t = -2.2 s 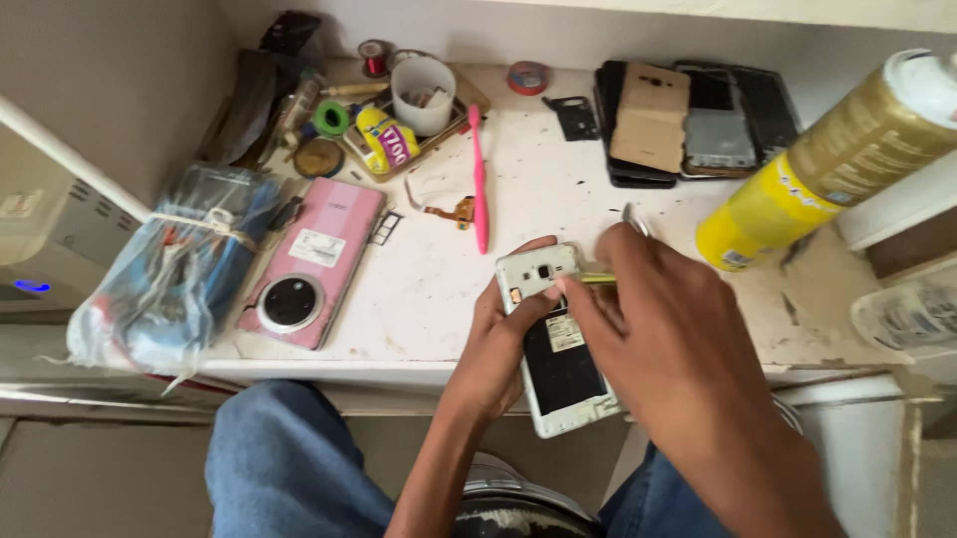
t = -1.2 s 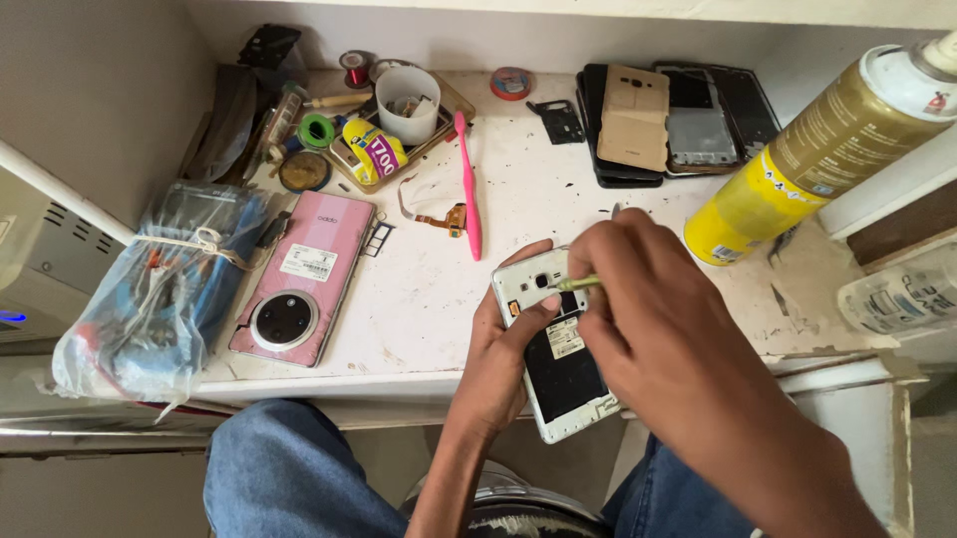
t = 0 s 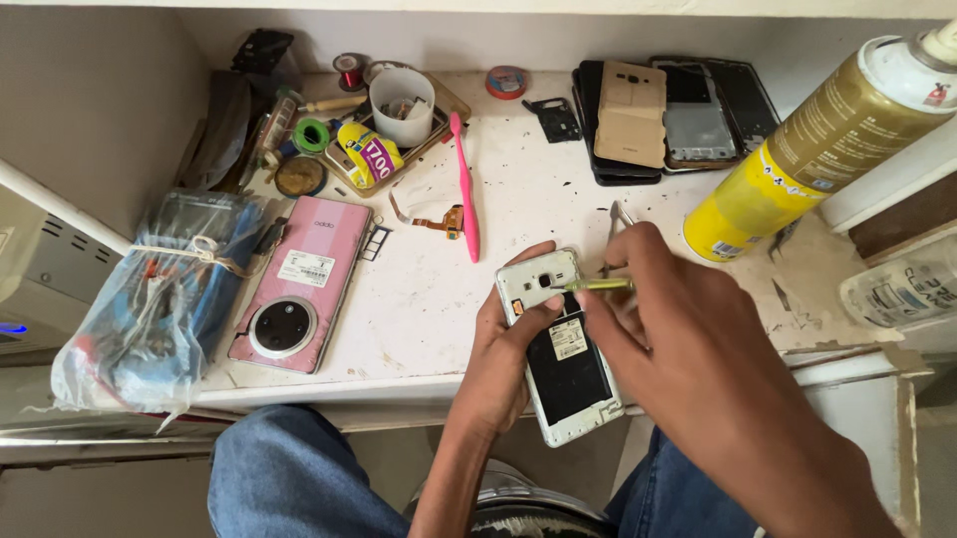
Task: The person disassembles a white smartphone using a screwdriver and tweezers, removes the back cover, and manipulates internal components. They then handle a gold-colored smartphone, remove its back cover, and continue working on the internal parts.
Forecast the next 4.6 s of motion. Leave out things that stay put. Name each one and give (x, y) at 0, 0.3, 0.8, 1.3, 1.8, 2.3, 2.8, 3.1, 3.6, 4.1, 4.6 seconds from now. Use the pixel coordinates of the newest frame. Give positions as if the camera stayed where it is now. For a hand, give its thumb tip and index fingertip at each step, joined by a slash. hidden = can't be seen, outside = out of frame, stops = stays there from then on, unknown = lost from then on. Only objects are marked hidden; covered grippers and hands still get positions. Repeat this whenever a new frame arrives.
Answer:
white smartphone with back cover removed: (559, 347) (560, 345) (559, 347) (559, 350) (561, 349) (558, 348) (547, 342) (537, 347) (534, 301) (473, 279) (505, 250)
yellow-green precision screwdriver: (603, 284) (605, 280) (607, 284) (583, 288) (709, 247) (604, 262) (604, 262) (604, 262) (604, 262) (604, 262) hidden
left hand: (559, 304)/(551, 248) (559, 305)/(551, 249) (558, 303)/(553, 247) (558, 306)/(552, 251) (559, 307)/(557, 246) (503, 268)/(544, 242) (477, 266)/(518, 226) (457, 259)/(495, 216) (567, 261)/(525, 209) (585, 293)/(577, 213) (568, 249)/(559, 173)
right hand: (584, 300)/(617, 271) (599, 289)/(628, 267) (595, 307)/(604, 267) (608, 331)/(605, 294) (708, 247)/(711, 236) (593, 330)/(604, 283) (524, 399)/(556, 314) (540, 357)/(555, 304) (595, 263)/(534, 248) (575, 268)/(525, 238) (590, 246)/(547, 223)

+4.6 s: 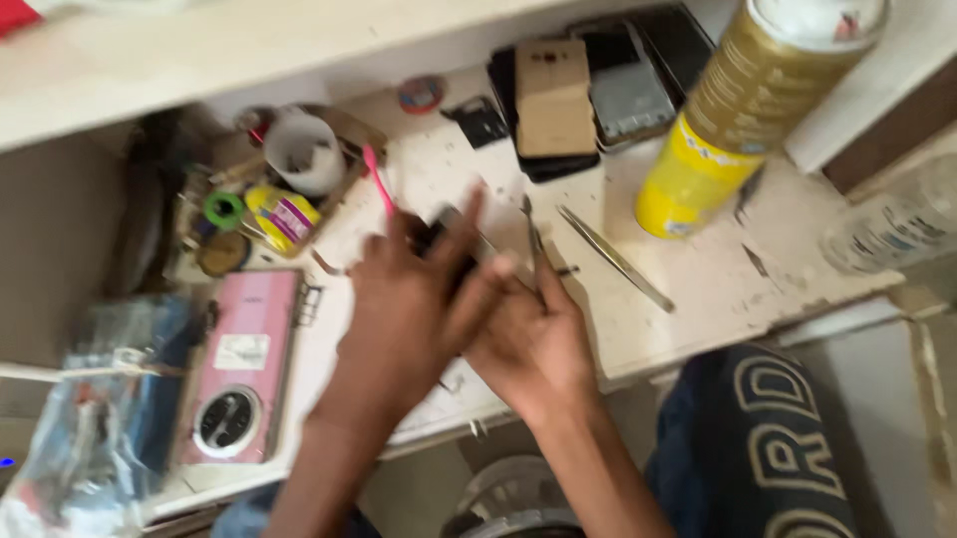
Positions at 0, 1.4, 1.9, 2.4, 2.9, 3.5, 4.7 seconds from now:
white smartphone with back cover removed: (441, 284) (446, 345) (426, 345) (418, 347) (418, 345) (428, 338) (445, 328)
yellow-green precision screwdriver: hidden (556, 285) (564, 298) (532, 306) (533, 306) (540, 304) (544, 289)
left hand: (506, 268)/(481, 187) (381, 255)/(456, 221) (366, 251)/(444, 217) (377, 256)/(445, 223) (384, 255)/(450, 224) (392, 247)/(456, 220) (421, 240)/(482, 210)
right hand: (542, 249)/(486, 240) (548, 313)/(584, 301) (577, 309)/(563, 302) (539, 317)/(527, 311) (546, 310)/(532, 308) (553, 311)/(541, 305) (572, 294)/(562, 282)

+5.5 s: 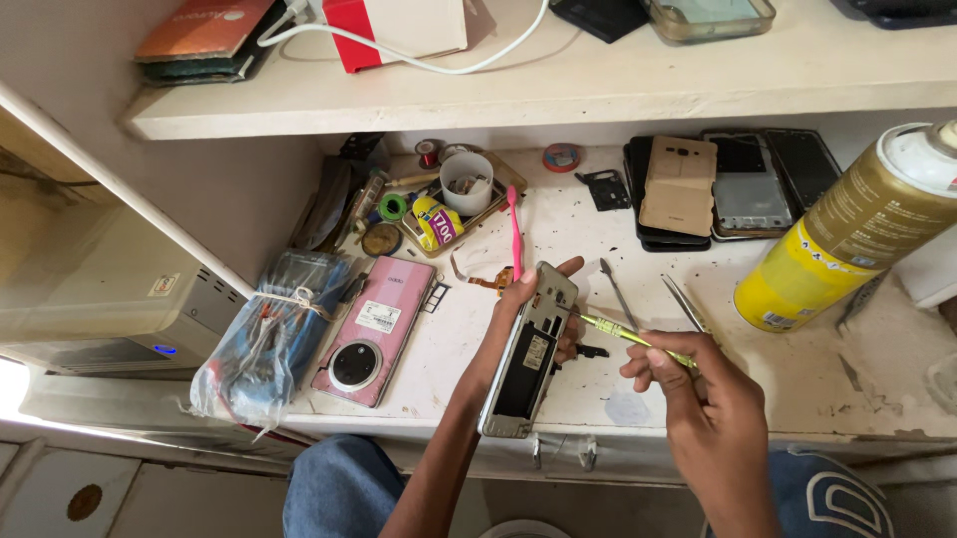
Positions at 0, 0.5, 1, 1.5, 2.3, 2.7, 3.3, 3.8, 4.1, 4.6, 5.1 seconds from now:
white smartphone with back cover removed: (528, 351) (527, 351) (526, 351) (527, 354) (531, 357) (529, 339) (507, 323) (492, 322) stops
yellow-green precision screwdriver: (634, 338) (634, 337) (633, 337) (631, 346) (624, 345) (616, 338) (596, 331) stops
left hand: (531, 270)/(583, 266) (531, 271)/(582, 266) (530, 269)/(583, 266) (533, 271)/(587, 269) (545, 272)/(588, 267) (603, 253)/(616, 239) (587, 251)/(586, 251) (576, 247)/(580, 244) (564, 243)/(571, 248) stops
right hand: (652, 354)/(640, 340) (651, 353)/(642, 340) (652, 354)/(641, 340) (647, 344)/(645, 341) (656, 355)/(645, 356) (644, 349)/(618, 353) (614, 358)/(612, 351) (603, 357)/(604, 349) (607, 355)/(603, 350) stops

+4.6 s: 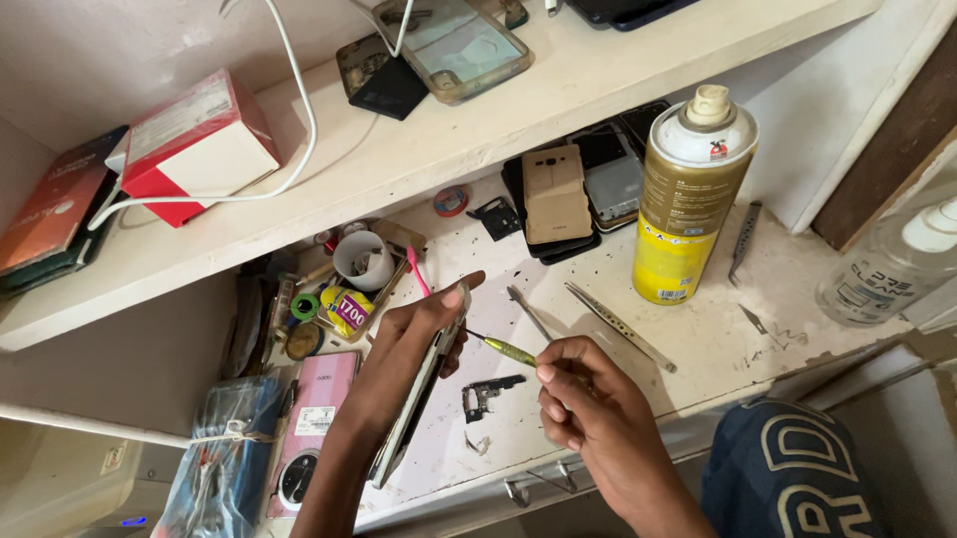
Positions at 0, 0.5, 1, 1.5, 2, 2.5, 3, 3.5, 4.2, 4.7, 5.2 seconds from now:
white smartphone with back cover removed: (419, 387) (425, 387) (422, 388) (425, 388) (425, 394) (428, 405) (429, 404) (423, 402) (426, 406) (419, 399) (431, 400)
yellow-green precision screwdriver: (526, 359) (530, 357) (531, 359) (538, 360) (542, 364) (544, 372) stops
left hand: (456, 293)/(480, 285) (457, 290)/(483, 288) (458, 291)/(484, 287) (459, 292)/(484, 288) (459, 297)/(486, 292) (466, 310)/(492, 304) (466, 307)/(490, 302) (461, 308)/(489, 305) (467, 312)/(490, 307) (464, 301)/(490, 296) (476, 308)/(496, 297)
right hand: (548, 375)/(542, 371) (550, 374)/(546, 372) (551, 372)/(545, 373) (556, 370)/(553, 377) (545, 377)/(543, 369) (550, 373)/(547, 369) (562, 363)/(559, 361) (552, 378)/(570, 352) (548, 374)/(543, 368) (558, 372)/(548, 365) (562, 376)/(550, 380)

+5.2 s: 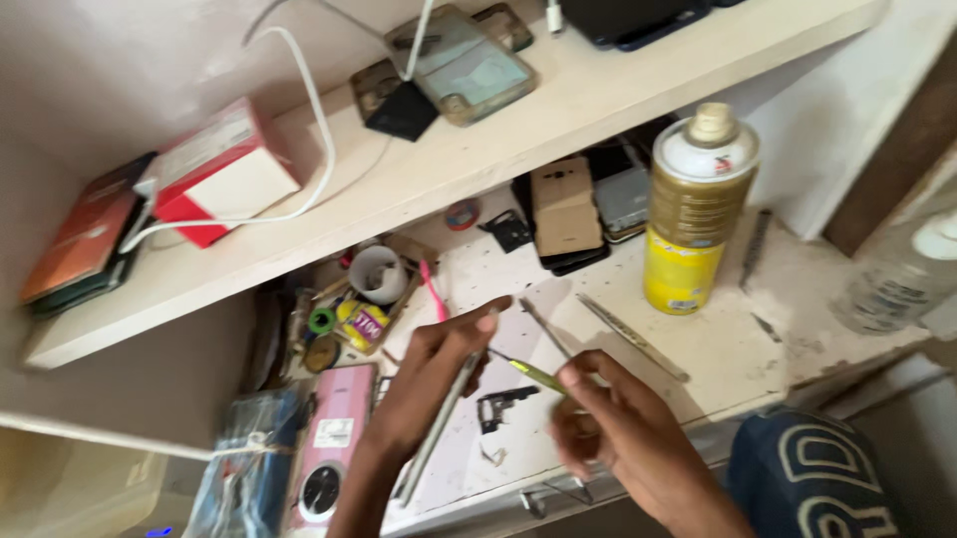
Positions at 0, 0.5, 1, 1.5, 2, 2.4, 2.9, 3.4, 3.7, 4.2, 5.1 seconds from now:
white smartphone with back cover removed: (446, 411) (467, 406) (463, 403) (451, 396) (480, 398) (467, 384) (454, 413) (486, 433) (504, 459) (495, 468) (500, 488)
yellow-green precision screwdriver: (550, 381) (566, 371) (558, 364) (568, 357) (589, 346) (595, 341) (590, 337) (567, 329) stops
left hand: (488, 320)/(508, 308) (513, 318)/(524, 305) (506, 310)/(520, 305) (492, 300)/(510, 292) (528, 365)/(496, 301) (498, 328)/(476, 282) (410, 324)/(468, 308) (412, 365)/(465, 322) (434, 378)/(493, 344) (423, 387)/(489, 354) (445, 402)/(504, 384)
right hand: (575, 386)/(563, 390) (591, 378)/(586, 369) (587, 379)/(582, 365) (593, 378)/(587, 366) (614, 359)/(608, 350) (621, 360)/(614, 350) (597, 376)/(593, 342) (503, 437)/(516, 349) (516, 431)/(518, 370) (511, 439)/(514, 378) (509, 458)/(523, 388)

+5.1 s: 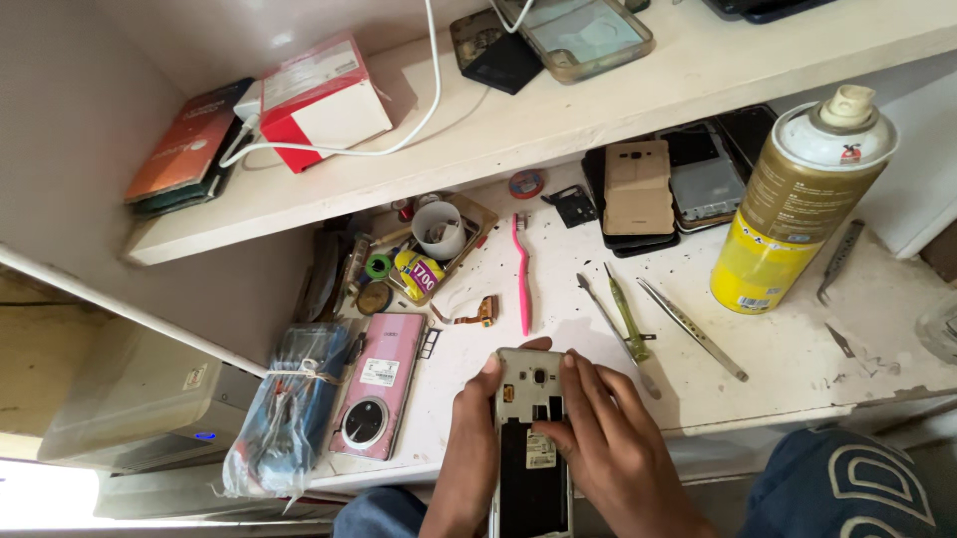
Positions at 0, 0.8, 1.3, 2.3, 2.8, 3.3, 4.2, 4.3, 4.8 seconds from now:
white smartphone with back cover removed: (531, 453) (520, 466) (539, 479) (556, 472) (556, 412) (550, 408) (557, 409) (554, 408) (550, 403)
yellow-green precision screwdriver: (625, 312) (625, 312) (625, 312) (618, 268) (615, 307) stops
metal pry tool: (618, 335) (618, 335) (618, 335) (612, 276) (623, 346) (613, 392) (613, 404) stops
left hand: (490, 362)/(547, 356) (459, 402)/(509, 389) (481, 434)/(569, 438) (496, 428)/(588, 437) (502, 366)/(595, 387) (493, 360)/(587, 377) (498, 368)/(589, 382) (494, 365)/(591, 384) (496, 360)/(569, 376)
right hand: (542, 427)/(568, 362) (530, 440)/(538, 366) (625, 363)/(626, 345) (656, 288)/(648, 281) (658, 361)/(661, 341) (668, 400)/(671, 381) (656, 417)/(660, 424) (653, 412)/(658, 419) (637, 404)/(643, 413)

